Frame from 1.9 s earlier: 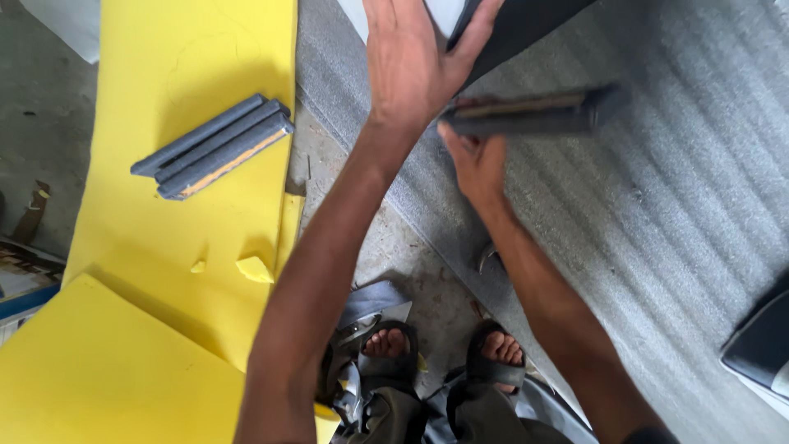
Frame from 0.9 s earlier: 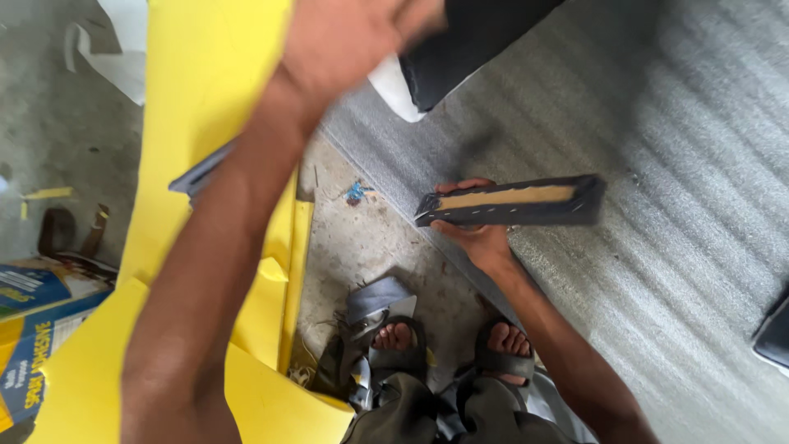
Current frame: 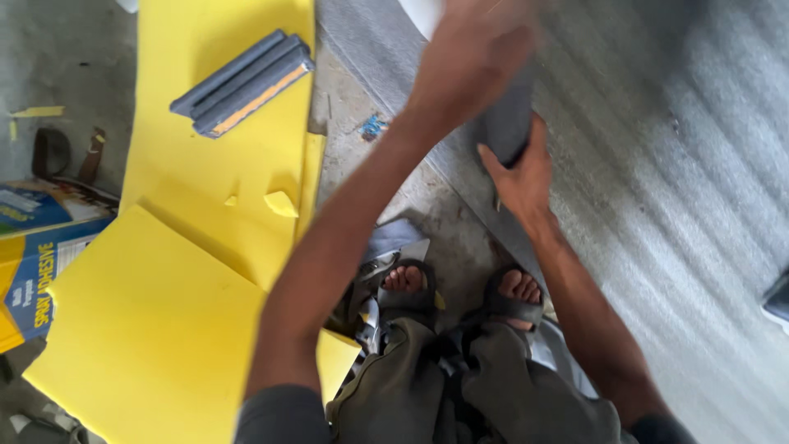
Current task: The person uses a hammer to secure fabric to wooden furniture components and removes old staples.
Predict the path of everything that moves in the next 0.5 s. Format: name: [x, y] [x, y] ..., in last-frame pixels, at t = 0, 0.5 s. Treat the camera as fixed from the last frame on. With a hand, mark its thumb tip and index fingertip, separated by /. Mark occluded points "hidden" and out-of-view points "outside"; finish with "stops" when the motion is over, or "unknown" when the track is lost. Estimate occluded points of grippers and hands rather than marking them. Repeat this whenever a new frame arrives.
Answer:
gray fabric-wrapped wooden block: [508, 113] [562, 43]
left hand: [518, 51]/[514, 39] outside
right hand: [485, 153]/[524, 120] [498, 94]/[542, 35]

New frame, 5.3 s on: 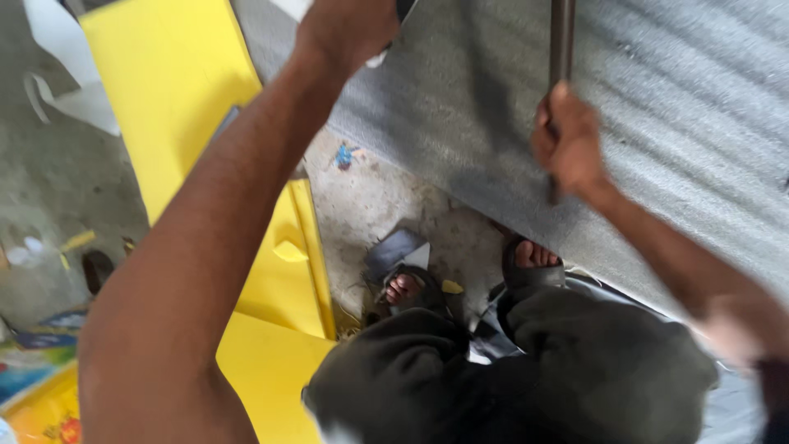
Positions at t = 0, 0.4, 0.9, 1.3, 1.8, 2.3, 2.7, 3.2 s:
claw hammer: [561, 62] [554, 37] [413, 143] [382, 129] [425, 152] [421, 145] [417, 150] [425, 131]
right hand: [565, 85]/[545, 126] [582, 27]/[523, 68] [393, 166]/[367, 180] [385, 157]/[357, 174] [398, 160]/[363, 169] [396, 160]/[364, 175] [402, 156]/[362, 166] [396, 146]/[362, 162]

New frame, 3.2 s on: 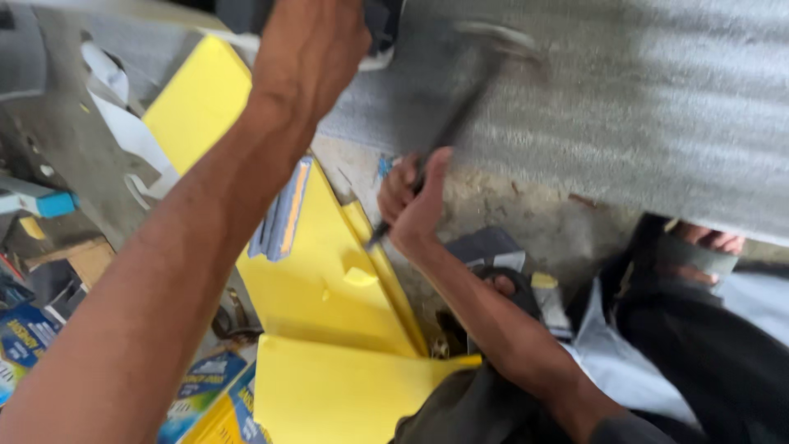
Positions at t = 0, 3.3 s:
gray fabric-wrapped wooden block: [250, 15] [323, 43]
claw hammer: [454, 123] [389, 129]
left hand: [324, 39]/[329, 22] [277, 11]/outside
right hand: [425, 152]/[394, 181] [417, 159]/[388, 201]

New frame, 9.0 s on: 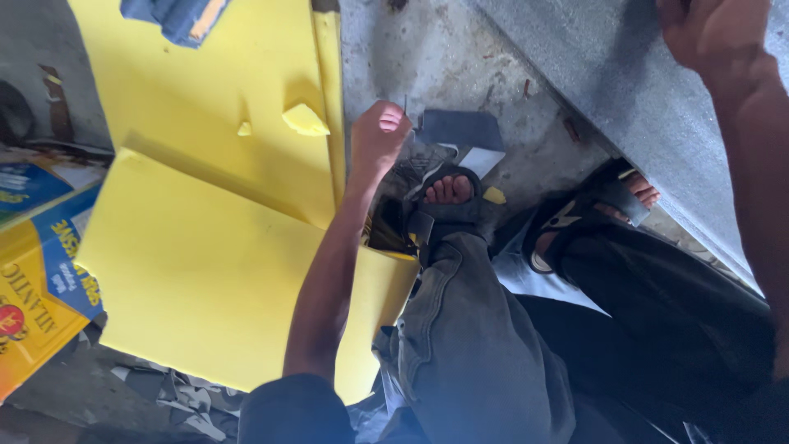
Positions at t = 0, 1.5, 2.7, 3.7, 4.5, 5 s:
claw hammer: hidden [692, 16] outside outside outside hidden
bundle of fabric-wrapped wooden blocks: [179, 16] [179, 16] outside outside stops
small bunch of metal nails: [404, 109] [381, 152] hidden hidden hidden hidden
left hand: [405, 120]/[399, 114] [367, 152]/[370, 144] outside outside unknown
right hand: [667, 0]/[686, 2] [494, 172]/[468, 161] outside outside outside outside

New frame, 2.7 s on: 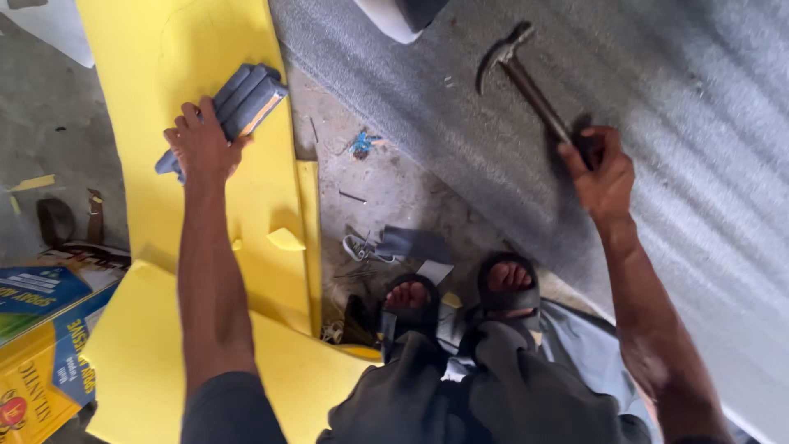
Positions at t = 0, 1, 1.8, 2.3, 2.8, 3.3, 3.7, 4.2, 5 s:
claw hammer: [538, 101] [587, 136] [548, 122] hidden hidden hidden hidden [561, 129] [561, 129]
bundle of fabric-wrapped wooden blocks: [234, 111] [666, 69] stops
metal nail: hidden hidden hidden hidden hidden hidden hidden [410, 185] [426, 179]
left hand: [252, 142]/[206, 103] [588, 111]/[633, 87] [32, 280]/outside [112, 63]/[84, 29] [109, 27]/outside [109, 16]/outside [141, 73]/[102, 40] outside [398, 189]/[427, 176]
right hand: [560, 153]/[582, 150] [570, 157]/[591, 146] [549, 150]/[581, 148] [531, 108]/[559, 116] [338, 62]/[359, 80] [362, 80]/[375, 93] [411, 171]/[417, 175] [403, 190]/[406, 185] [421, 192]/[429, 185]

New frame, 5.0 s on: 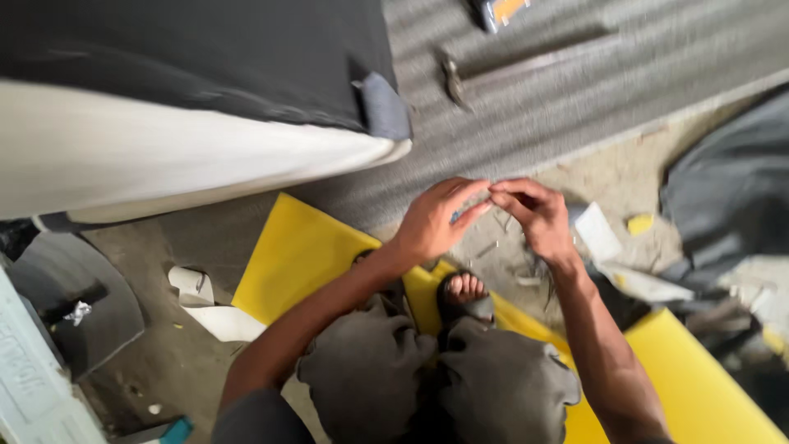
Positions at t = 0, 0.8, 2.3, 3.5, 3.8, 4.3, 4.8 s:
claw hammer: [524, 64] hidden [474, 226] [486, 163] [487, 163] [502, 167] [502, 170]
left hand: [485, 211]/[489, 185] [400, 101]/[425, 57] [438, 100]/[433, 98] [430, 112]/[423, 115] [428, 110]/[418, 116] [422, 112]/[417, 116] [427, 105]/[425, 108]

